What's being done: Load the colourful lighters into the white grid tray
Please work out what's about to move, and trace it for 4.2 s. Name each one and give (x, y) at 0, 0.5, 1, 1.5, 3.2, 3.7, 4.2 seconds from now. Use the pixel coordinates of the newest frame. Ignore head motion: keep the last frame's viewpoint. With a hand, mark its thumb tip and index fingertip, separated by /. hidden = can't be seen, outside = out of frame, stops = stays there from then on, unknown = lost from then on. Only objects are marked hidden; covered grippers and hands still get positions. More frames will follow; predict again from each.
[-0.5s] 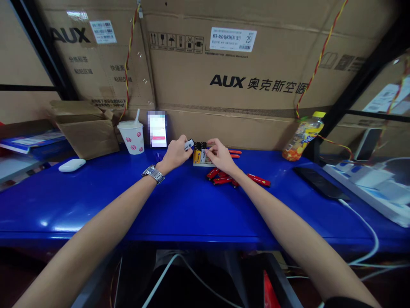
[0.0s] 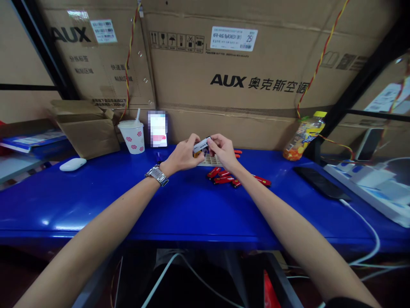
white lighter: (202, 145) (206, 156) stops
red lighter: (236, 157) hidden hidden hidden (227, 146) (226, 147) (223, 145)
left hand: (201, 153)/(200, 144) (181, 156)/(186, 151) (185, 156)/(188, 156) (178, 157)/(185, 157) (195, 148)/(186, 152) (194, 149)/(188, 152) (194, 147)/(189, 149)
right hand: (206, 140)/(208, 143) (207, 152)/(210, 151) (218, 169)/(210, 169) (217, 165)/(210, 164) (229, 132)/(228, 148) (230, 135)/(227, 149) (216, 143)/(218, 147)

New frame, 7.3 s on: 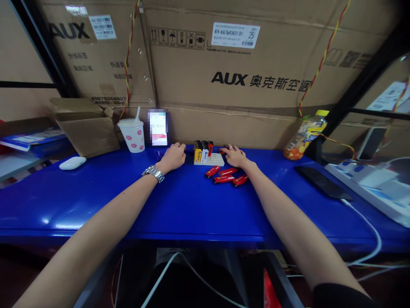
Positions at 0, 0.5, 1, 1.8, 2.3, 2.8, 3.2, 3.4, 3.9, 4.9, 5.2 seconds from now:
red lighter: (237, 152) (237, 152) (237, 152) (223, 139) (222, 143) (230, 142) (234, 142) (234, 142) (230, 141) (212, 149) hidden
red lighter: hidden hidden (185, 151) (199, 144) (205, 147) (198, 146) (192, 146) (192, 146) (190, 146) (194, 145) (202, 145)
left hand: (183, 153)/(185, 151) (182, 153)/(185, 151) (184, 153)/(185, 152) (202, 147)/(201, 140) (206, 149)/(205, 149) (198, 138)/(192, 155) (189, 139)/(191, 153) (189, 139)/(191, 153) (188, 136)/(191, 154) (197, 144)/(196, 146) (199, 146)/(203, 144)
right hand: (227, 156)/(219, 150) (232, 153)/(226, 151) (238, 154)/(239, 151) (228, 138)/(233, 145) (209, 141)/(213, 149) (224, 136)/(231, 148) (226, 143)/(233, 148) (226, 143)/(233, 148) (222, 138)/(225, 148) (212, 148)/(211, 142) (207, 142)/(208, 146)

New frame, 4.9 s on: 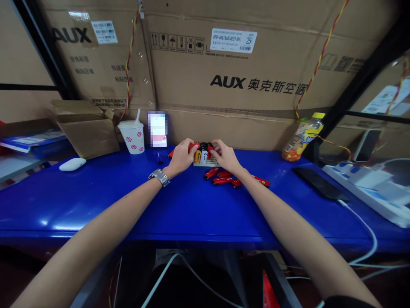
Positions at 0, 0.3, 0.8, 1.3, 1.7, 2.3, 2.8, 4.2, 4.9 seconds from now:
red lighter: (193, 146) (201, 147) (215, 152) (210, 153) (210, 153) hidden hidden hidden hidden
red lighter: (172, 154) (172, 154) (175, 151) (177, 149) (178, 147) (180, 141) (188, 142) (190, 149) (206, 153)
red lighter: (211, 173) (211, 173) (211, 173) (211, 173) (210, 173) (216, 147) (227, 144) (227, 146) (222, 148)
left hand: (196, 146)/(195, 147) (198, 147)/(202, 145) (178, 150)/(178, 147) (175, 155)/(173, 151) (181, 145)/(179, 145) (185, 138)/(183, 141) (188, 133)/(192, 144) (187, 138)/(191, 153) (210, 155)/(208, 154)
right hand: (211, 150)/(210, 144) (206, 144)/(207, 148) (220, 143)/(222, 146) (211, 153)/(209, 149) (216, 173)/(208, 172) (215, 140)/(214, 142) (226, 130)/(223, 142) (225, 132)/(222, 143) (215, 147)/(221, 152)

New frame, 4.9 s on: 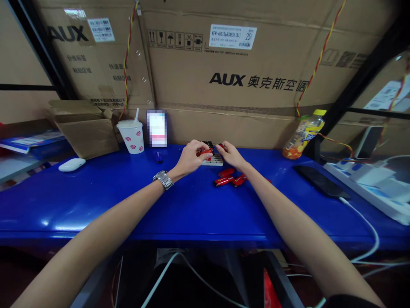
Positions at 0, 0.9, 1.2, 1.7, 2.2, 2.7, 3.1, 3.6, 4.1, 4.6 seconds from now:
white grid tray: (210, 161) (204, 162) (205, 163) (201, 163) stops
red lighter: (222, 147) (217, 150) (211, 151) (208, 150) (208, 150) (208, 150) (208, 150) (208, 150) hidden hidden
red lighter: (226, 172) (226, 172) (226, 172) (226, 172) (223, 170) (220, 151) (222, 152) (225, 156) (226, 154) (227, 147)
red lighter: (224, 181) (224, 181) (224, 181) (224, 181) (224, 181) (224, 181) (224, 181) (224, 180) (211, 159) (201, 146)
dark blue lighter: (159, 157) (159, 157) (159, 157) (165, 152) (171, 147) (176, 143) (177, 155) (174, 157) stops
left hand: (210, 154)/(208, 153) (201, 151)/(202, 150) (203, 152)/(203, 155) (185, 143)/(186, 142) (169, 159)/(168, 159) (176, 146)/(175, 142) (178, 149)/(175, 149) (226, 183)/(217, 178) (216, 151)/(210, 155) (204, 133)/(198, 147)
right hand: (215, 146)/(221, 151) (211, 147)/(219, 152) (211, 144)/(214, 147) (213, 156)/(206, 152) (231, 173)/(223, 170) (219, 155)/(220, 152) (221, 143)/(221, 145) (217, 157)/(218, 158) (220, 140)/(224, 146) (224, 134)/(225, 144)

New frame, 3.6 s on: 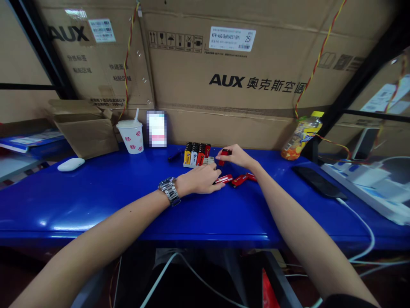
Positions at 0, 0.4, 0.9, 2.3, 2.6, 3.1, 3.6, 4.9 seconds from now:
red lighter: (224, 157) (225, 155) (225, 147) (222, 147) (217, 149) (210, 150) hidden hidden
red lighter: (223, 180) (210, 160) (200, 147) (199, 147) (197, 146) (199, 147) (201, 149) (209, 152)
left hand: (224, 183)/(216, 178) (215, 151)/(209, 155) (204, 133)/(197, 147) (207, 150)/(198, 152) (203, 149)/(197, 151) (204, 151)/(197, 153) (204, 154)/(199, 154) (178, 154)/(175, 154)
right hand: (216, 157)/(217, 158) (219, 141)/(223, 146) (223, 134)/(224, 145) (220, 135)/(216, 145) (209, 146)/(213, 151) (210, 150)/(210, 147) (210, 146)/(213, 149) (213, 153)/(209, 143)

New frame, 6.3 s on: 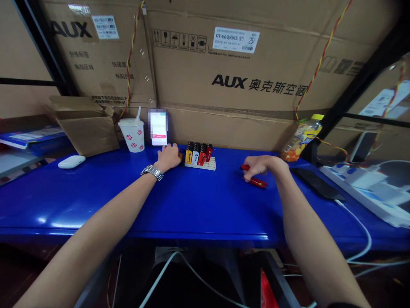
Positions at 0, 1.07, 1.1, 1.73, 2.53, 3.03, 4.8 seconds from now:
red lighter: (245, 168) (203, 153) (203, 153) (202, 147) (202, 148) (201, 147) hidden
red lighter: (258, 182) (227, 150) (227, 150) (230, 147) (228, 146) (218, 152) (209, 159)
left hand: (181, 152)/(178, 149) (208, 141)/(203, 145) (207, 139)/(203, 144) (211, 147)/(201, 141) (215, 152)/(202, 141) (208, 144)/(202, 144) (187, 150)/(189, 142)
right hand: (245, 181)/(251, 175) (220, 140)/(222, 146) (221, 140)/(222, 147) (218, 144)/(229, 150) (212, 148)/(227, 152) (211, 149)/(216, 153) (211, 163)/(214, 146)

